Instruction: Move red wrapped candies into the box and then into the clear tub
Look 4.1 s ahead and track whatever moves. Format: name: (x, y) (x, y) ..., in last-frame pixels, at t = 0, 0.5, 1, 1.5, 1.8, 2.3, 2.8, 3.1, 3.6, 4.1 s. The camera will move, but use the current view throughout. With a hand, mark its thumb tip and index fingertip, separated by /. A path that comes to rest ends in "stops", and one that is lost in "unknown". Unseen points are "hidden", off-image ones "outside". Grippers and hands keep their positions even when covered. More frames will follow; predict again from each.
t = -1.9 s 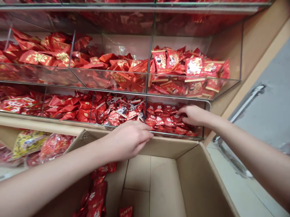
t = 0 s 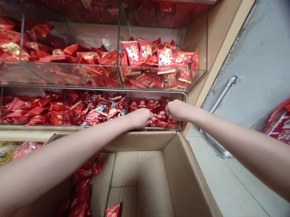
red wrapped candy: (113, 211) (113, 211) (113, 211) outside (94, 193) (109, 139) (163, 113) (164, 115) (163, 120) (163, 120)
left hand: (151, 121)/(150, 123) (149, 122)/(150, 124) (126, 132)/(130, 132) (115, 144)/(120, 141) (107, 132)/(118, 132) (117, 148)/(120, 120) (147, 118)/(148, 116) (155, 115)/(159, 113) (157, 118)/(161, 115) (159, 116)/(160, 113)
right hand: (172, 116)/(170, 118) (177, 115)/(173, 117) (142, 205)/(142, 209) outside (106, 177)/(102, 178) (117, 138)/(116, 137) (170, 107)/(169, 108) (170, 110)/(168, 112) (167, 116)/(165, 117) (169, 114)/(166, 115)

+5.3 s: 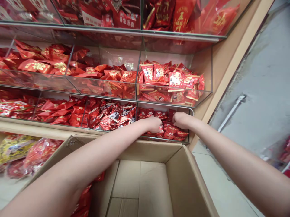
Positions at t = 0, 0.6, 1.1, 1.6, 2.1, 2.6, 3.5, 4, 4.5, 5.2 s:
red wrapped candy: hidden hidden hidden (100, 154) (108, 154) (109, 139) (111, 143) (104, 146) (116, 135) (110, 150)
left hand: (162, 132)/(160, 128) (136, 142)/(143, 141) (131, 149)/(137, 148) (117, 122)/(128, 130) (126, 140)/(123, 141) (118, 124)/(121, 121) (121, 135)/(126, 139) (127, 142)/(133, 136) (130, 139)/(126, 117) (125, 139)/(132, 134)
right hand: (176, 124)/(174, 124) outside outside (116, 158)/(112, 152) (117, 148)/(125, 142) (124, 139)/(129, 144) (120, 148)/(122, 141) (127, 146)/(121, 138) (133, 130)/(137, 143) (129, 145)/(136, 156)

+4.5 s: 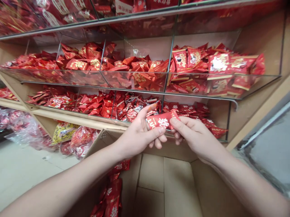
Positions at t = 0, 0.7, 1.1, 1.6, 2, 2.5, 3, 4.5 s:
red wrapped candy: (162, 122) (161, 135) (162, 127) (164, 139) (168, 138) (175, 119) (188, 108) (213, 117)
left hand: (168, 128)/(157, 107) (162, 128)/(169, 123) (164, 123)/(161, 119) (166, 132)/(168, 134) (166, 131)/(171, 133) (178, 113)/(172, 100) (166, 109)/(168, 109) (209, 109)/(208, 114)
right hand: (170, 120)/(172, 133) (167, 134)/(174, 146) (160, 134)/(163, 136) (162, 140)/(170, 147) (163, 139)/(175, 150) (174, 122)/(172, 110) (190, 107)/(194, 109) (224, 163)/(219, 160)

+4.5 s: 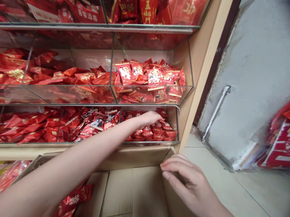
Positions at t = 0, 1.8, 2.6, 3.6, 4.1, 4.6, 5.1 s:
red wrapped candy: hidden hidden outside (52, 187) (65, 175) (64, 181) (84, 178)
left hand: (162, 118)/(164, 122) outside (109, 159)/(110, 160) (89, 154)/(94, 162) (96, 159)/(96, 139) (93, 153)/(95, 144) (105, 162)/(101, 168)
right hand: (168, 175)/(162, 174) (166, 185)/(161, 181) (108, 190)/(107, 159) (95, 177)/(107, 187) (104, 170)/(110, 168) (104, 171)/(110, 155) (99, 192)/(99, 174)

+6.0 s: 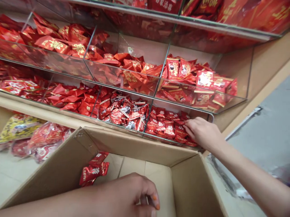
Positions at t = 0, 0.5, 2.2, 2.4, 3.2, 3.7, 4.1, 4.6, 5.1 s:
red wrapped candy: hidden hidden hidden hidden (147, 156) (147, 158) (149, 160) (176, 127) (169, 124)
left hand: (154, 216)/(159, 214) outside (96, 211)/(104, 213) unknown
right hand: (186, 127)/(188, 129) (182, 128)/(183, 131) (156, 143)/(153, 146) (148, 148)/(145, 148) (148, 159)/(141, 154) (154, 151)/(152, 142) (149, 161)/(149, 153) (174, 129)/(173, 122) (169, 124)/(167, 119)

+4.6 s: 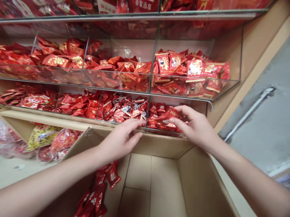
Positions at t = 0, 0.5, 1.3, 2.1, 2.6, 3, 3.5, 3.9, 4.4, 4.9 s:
left hand: (142, 134)/(148, 124) (156, 118)/(158, 118) (161, 116)/(162, 114) (160, 119)/(160, 119) (160, 121)/(159, 122) (168, 120)/(167, 120) (172, 127)/(172, 125) (176, 126)/(172, 121) (176, 122)/(169, 120) (178, 118)/(174, 120)
right hand: (170, 120)/(169, 114) (168, 117)/(166, 112) (170, 118)/(168, 112) (170, 126)/(171, 130) (179, 118)/(178, 119) (181, 122)/(181, 124) (183, 125)/(182, 125) (184, 125)/(183, 125) (185, 124)/(185, 124) (190, 118)/(185, 119)

